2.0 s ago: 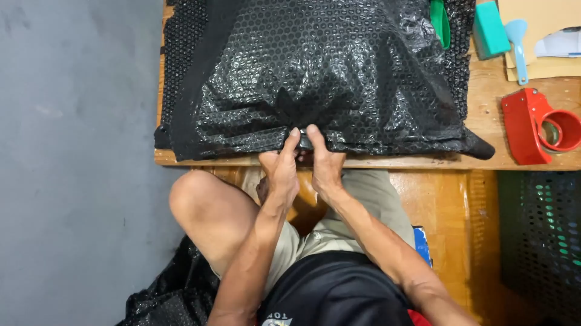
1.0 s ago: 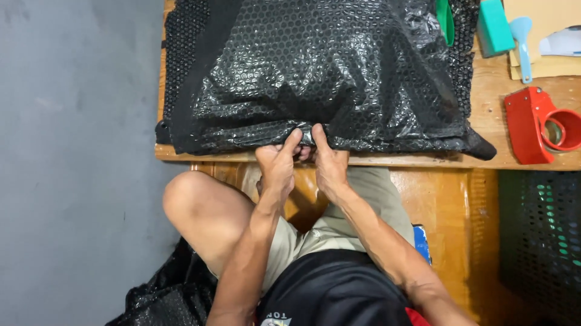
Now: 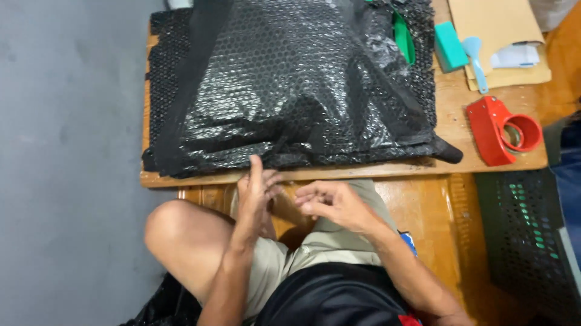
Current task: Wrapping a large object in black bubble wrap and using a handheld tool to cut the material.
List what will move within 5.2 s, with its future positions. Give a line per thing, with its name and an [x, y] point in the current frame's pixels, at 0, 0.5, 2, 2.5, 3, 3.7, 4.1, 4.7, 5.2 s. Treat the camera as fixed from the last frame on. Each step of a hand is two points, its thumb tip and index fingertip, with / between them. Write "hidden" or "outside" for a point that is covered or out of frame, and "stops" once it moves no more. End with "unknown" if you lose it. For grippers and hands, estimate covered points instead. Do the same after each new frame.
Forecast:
black bubble-wrapped package: [290, 86] [296, 84] [317, 80] [313, 72] [321, 73] [338, 93] stops
red tape dispenser: [499, 131] [499, 131] [499, 131] [499, 131] [499, 131] [499, 131] [491, 128] [393, 234] [367, 231]
left hand: [251, 157]/[268, 171] [286, 130]/[270, 81] [288, 124]/[271, 70] [286, 127]/[271, 73] [286, 129]/[272, 75] [297, 128]/[261, 62] [368, 173]/[372, 130] [348, 173]/[375, 180] [356, 191]/[348, 179]
right hand: [302, 210]/[297, 194] [437, 120]/[437, 115] [476, 118]/[459, 110] [445, 136]/[439, 119] [440, 140]/[437, 124] [490, 125]/[488, 120] [488, 146]/[512, 138] [405, 242]/[404, 239] [360, 248]/[372, 236]

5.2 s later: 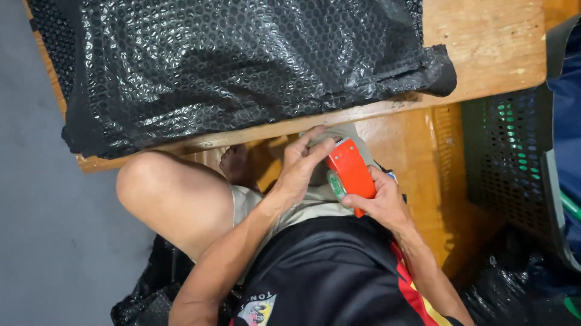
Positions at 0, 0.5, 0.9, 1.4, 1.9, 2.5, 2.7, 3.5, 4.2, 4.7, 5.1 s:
red tape dispenser: [350, 174] [345, 173] [347, 173] [341, 181] [343, 178] [355, 188] [365, 194] [543, 44] [527, 42] stops
piece of clear tape: hidden hidden hidden [326, 141] [328, 140] hidden hidden hidden [386, 132] [387, 136] [393, 152]
left hand: [335, 142]/[326, 125] [331, 140]/[324, 126] [328, 133]/[322, 113] [319, 129]/[312, 113] [324, 133]/[313, 113] [360, 165]/[362, 146] [363, 175]/[371, 160] [319, 165]/[368, 107] [304, 203]/[348, 93] [329, 224]/[344, 101] [370, 233]/[371, 117]
right hand: [342, 202]/[355, 188] [334, 204]/[348, 188] [329, 204]/[348, 189] [333, 210]/[347, 197] [333, 206]/[345, 194] [329, 202]/[341, 192] [349, 214]/[350, 198] [502, 64]/[556, 53] [391, 146]/[369, 130] [387, 135]/[386, 140] [396, 156]/[400, 160]

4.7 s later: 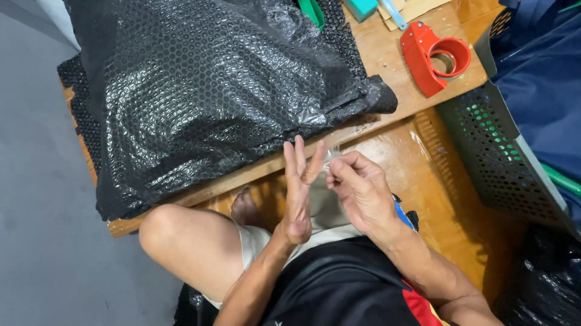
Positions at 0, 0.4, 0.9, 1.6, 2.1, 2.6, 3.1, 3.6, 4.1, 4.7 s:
piece of clear tape: [328, 161] [335, 172] [412, 149] [418, 120] [377, 92] [365, 101] [374, 100] [383, 100] [371, 98] [367, 100]
left hand: [289, 242]/[287, 144] [337, 245]/[302, 151] [339, 197]/[311, 144] [358, 86]/[366, 62] [357, 92]/[359, 75] [358, 88]/[370, 84] [361, 92]/[375, 75] [363, 87]/[374, 70] [362, 84]/[368, 75] [381, 91]/[373, 80]
right hand: [333, 160]/[335, 164] [343, 175]/[347, 177] [425, 148]/[428, 148] [420, 132]/[430, 125] [396, 101]/[387, 99] [386, 99]/[378, 101] [403, 121]/[400, 117] [405, 105]/[394, 103] [387, 98]/[379, 99] [383, 101]/[374, 103]

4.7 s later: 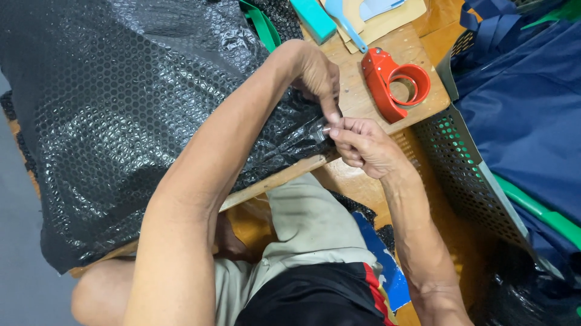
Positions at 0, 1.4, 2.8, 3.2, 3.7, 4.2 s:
black bubble-wrapped package: [143, 116] [142, 112] [148, 101] [151, 102] [154, 99] [156, 101]
left hand: [334, 121]/[331, 105] [320, 117]/[334, 97] [312, 169]/[324, 151] [308, 167]/[320, 152] [309, 173]/[320, 154] [309, 181]/[318, 156]
right hand: [336, 133]/[327, 134] [327, 131]/[330, 93] [323, 125]/[324, 75] [332, 134]/[330, 81] [340, 137]/[341, 84] [341, 117]/[341, 79]

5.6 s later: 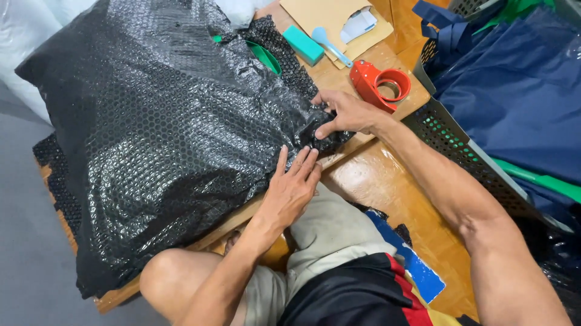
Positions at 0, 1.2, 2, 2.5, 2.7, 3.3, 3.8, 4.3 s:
black bubble-wrapped package: [172, 134] [175, 133] [177, 133] [176, 132] [176, 134] [179, 131] [178, 135] [206, 138]
left hand: [316, 193]/[319, 163] [318, 192]/[321, 164] [319, 192]/[321, 163] [318, 192]/[320, 163] [317, 192]/[320, 163] [317, 192]/[320, 164] [316, 191]/[316, 166] [301, 197]/[304, 176]
right hand: [318, 137]/[313, 105] [328, 131]/[325, 108] [325, 146]/[323, 114] [336, 144]/[334, 113] [328, 139]/[330, 115] [329, 143]/[331, 117] [319, 128]/[320, 109] [325, 117]/[321, 101]

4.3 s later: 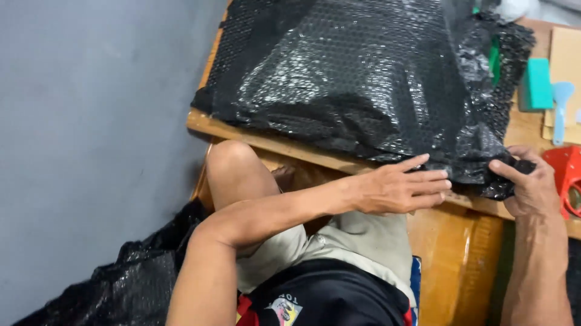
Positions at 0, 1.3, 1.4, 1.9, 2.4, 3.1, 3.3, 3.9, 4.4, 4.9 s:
black bubble-wrapped package: [359, 77] [348, 66] [345, 67] [335, 72] [341, 72] [358, 99] stops
red tape dispenser: [566, 181] [566, 181] [566, 181] [566, 181] [566, 181] [577, 187] [575, 188] [439, 255] [366, 242] [358, 237]
left hand: [413, 204]/[442, 195] [228, 121]/[223, 108] [219, 116]/[219, 102] [232, 121]/[209, 116] [229, 133]/[214, 112] [211, 123]/[206, 122] [225, 136]/[205, 141] [360, 184]/[389, 181] [350, 192]/[352, 170] [346, 189]/[346, 168]
right hand: [498, 168]/[511, 152] [293, 133]/[288, 116] [293, 133]/[288, 117] [285, 145]/[279, 121] [423, 170]/[438, 155] [562, 206]/outside [551, 196]/outside [441, 268]/[437, 249] [356, 250]/[359, 246] [334, 261]/[353, 247]

